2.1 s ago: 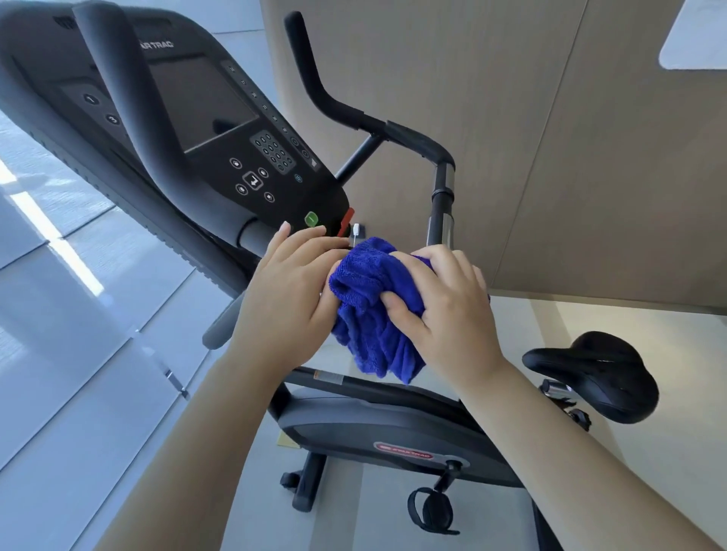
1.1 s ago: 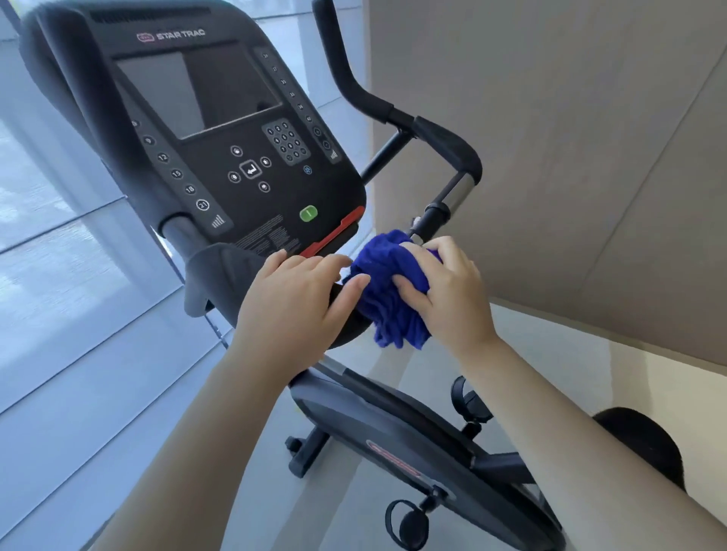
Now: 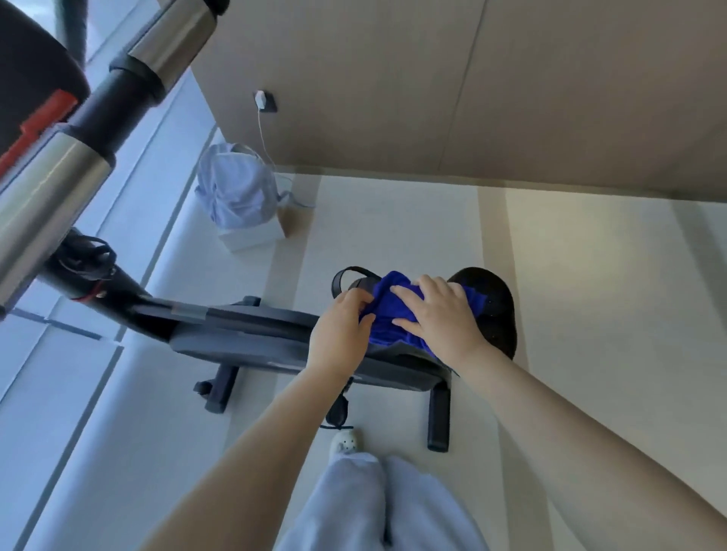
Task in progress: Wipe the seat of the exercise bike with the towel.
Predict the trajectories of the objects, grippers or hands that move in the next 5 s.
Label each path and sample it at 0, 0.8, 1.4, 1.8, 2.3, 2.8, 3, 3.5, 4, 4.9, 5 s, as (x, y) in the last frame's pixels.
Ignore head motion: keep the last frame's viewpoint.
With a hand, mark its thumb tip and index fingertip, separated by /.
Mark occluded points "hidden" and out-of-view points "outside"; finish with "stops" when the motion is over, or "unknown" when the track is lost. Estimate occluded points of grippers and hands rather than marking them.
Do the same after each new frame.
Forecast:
blue towel: (403, 309) (424, 311) (423, 317) (419, 308) (423, 305) (426, 310) (430, 311) (436, 313) (470, 298) (436, 310) (441, 305)
left hand: (368, 311)/(371, 299) (441, 335)/(426, 279) (429, 347)/(413, 299) (436, 314)/(418, 280) (440, 306)/(423, 284) (441, 322)/(422, 285) (453, 306)/(424, 283) (456, 320)/(431, 290) (493, 294)/(475, 256) (459, 304)/(431, 283) (467, 293)/(438, 276)
right hand: (397, 321)/(402, 290) (495, 314)/(530, 295) (476, 359)/(514, 299) (473, 349)/(515, 303) (470, 341)/(519, 303) (470, 341)/(519, 302) (474, 340)/(516, 301) (479, 341)/(517, 302) (488, 334)/(518, 300) stops

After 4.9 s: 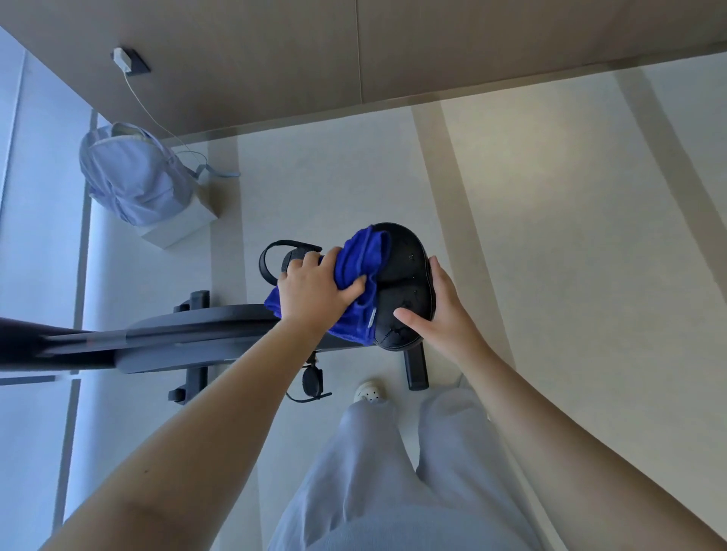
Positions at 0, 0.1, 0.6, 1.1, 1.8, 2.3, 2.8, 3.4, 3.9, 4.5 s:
blue towel: (343, 286) (349, 278) (388, 276) (373, 280) (382, 265) (388, 276) (389, 278) (385, 257) (400, 321) (394, 308)
left hand: (363, 276)/(335, 254) (371, 260)/(342, 244) (406, 283)/(388, 241) (330, 324)/(300, 271) (318, 309)/(301, 272) stops
right hand: (395, 308)/(431, 256) (396, 309)/(433, 256) (456, 259)/(470, 240) (322, 289)/(344, 246) (353, 252)/(369, 226) (354, 282)/(372, 232) (363, 291)/(372, 245) (365, 233)/(386, 212) (376, 326)/(431, 301) (370, 347)/(355, 292)

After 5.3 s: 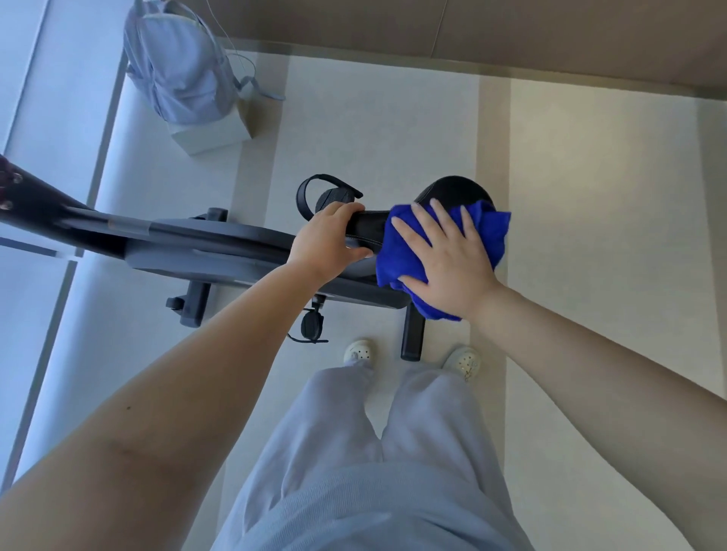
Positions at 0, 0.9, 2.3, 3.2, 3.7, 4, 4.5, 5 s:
blue towel: (437, 252) (429, 201) (468, 263) (444, 275) (406, 238) (393, 236) (407, 245) (378, 239)
left hand: (370, 249)/(362, 206) (369, 248)/(362, 204) (370, 247)/(363, 205) (364, 245)/(362, 204) (326, 245)/(353, 199) (335, 247)/(347, 193) (445, 249)/(420, 204) (396, 253)/(387, 200)
right hand: (401, 273)/(403, 217) (401, 171)/(427, 190) (471, 246)/(494, 243) (418, 300)/(466, 243) (383, 265)/(415, 201) (368, 259)/(392, 191) (478, 216)/(495, 185) (464, 207)/(484, 183)

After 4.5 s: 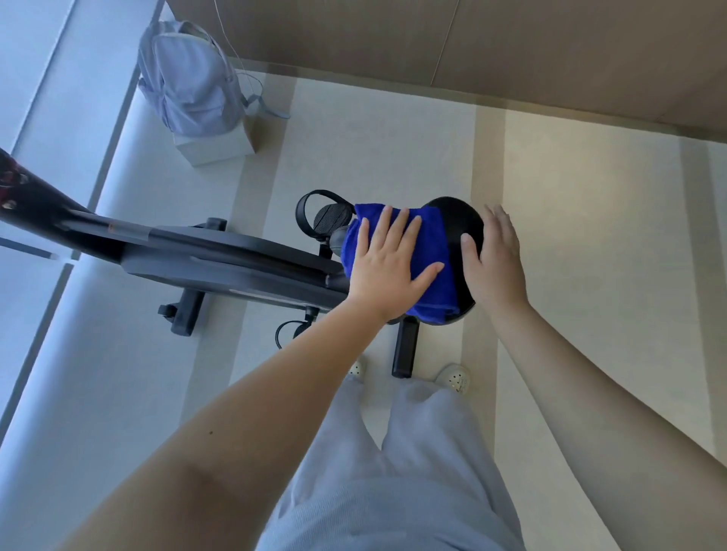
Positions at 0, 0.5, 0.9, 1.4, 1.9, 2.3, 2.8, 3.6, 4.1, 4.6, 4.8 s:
blue towel: (400, 259) (372, 253) (373, 252) (404, 239) (393, 245) (379, 247) (410, 238) (428, 231) (419, 227) (433, 211) (446, 221)
left hand: (436, 264)/(413, 221) (389, 266)/(382, 215) (387, 271)/(388, 215) (433, 223)/(407, 213) (417, 240)/(400, 213) (406, 239)/(382, 216) (443, 211)/(423, 194) (405, 263)/(397, 215) (379, 260)/(375, 216) stops
right hand: (468, 234)/(485, 206) (456, 225)/(475, 204) (455, 226)/(475, 205) (480, 227)/(479, 205) (483, 227)/(479, 206) (481, 224)/(479, 204) (491, 225)/(486, 207) (403, 202)/(403, 198) (401, 198)/(425, 197) (425, 193)/(444, 200) (444, 214)/(477, 202)

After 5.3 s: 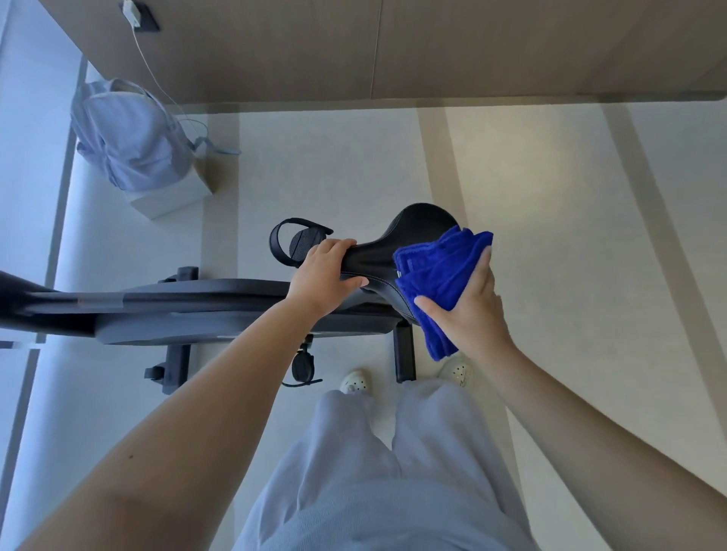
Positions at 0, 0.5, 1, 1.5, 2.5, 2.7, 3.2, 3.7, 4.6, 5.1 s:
blue towel: (441, 282) (414, 282) (401, 282) (389, 276) (392, 259) (370, 268) (392, 256) (375, 273) (413, 272) (409, 284)
left hand: (364, 276)/(352, 238) (319, 277)/(342, 238) (376, 298)/(376, 244) (381, 310)/(398, 257) (416, 250)/(400, 209) (391, 269)/(376, 228) (427, 250)/(395, 216) (395, 293)/(379, 229) (378, 297)/(363, 237) (357, 288)/(357, 234)
right hand: (416, 297)/(484, 244) (394, 305)/(418, 264) (416, 291)/(426, 237) (438, 223)/(447, 206) (434, 223)/(448, 206) (438, 223)/(447, 206) (443, 221)/(447, 206) (407, 250)/(416, 245) (408, 292)/(416, 247) (413, 300)/(403, 262)

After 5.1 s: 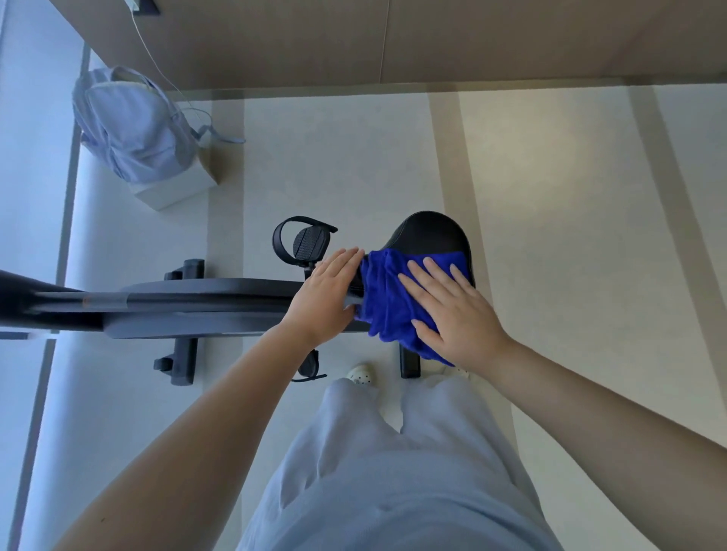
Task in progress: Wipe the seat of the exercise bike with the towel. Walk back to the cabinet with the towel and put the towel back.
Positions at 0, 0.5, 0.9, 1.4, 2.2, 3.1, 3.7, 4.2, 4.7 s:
blue towel: (411, 300) (425, 297) (420, 267) (434, 271) outside outside outside outside outside
left hand: (357, 301)/(358, 246) (345, 292)/(357, 243) (389, 273)/(378, 224) (439, 248)/(428, 198) outside unknown
right hand: (415, 317)/(406, 276) (436, 311)/(432, 271) (408, 266)/(428, 219) (467, 262)/(470, 239) outside unknown

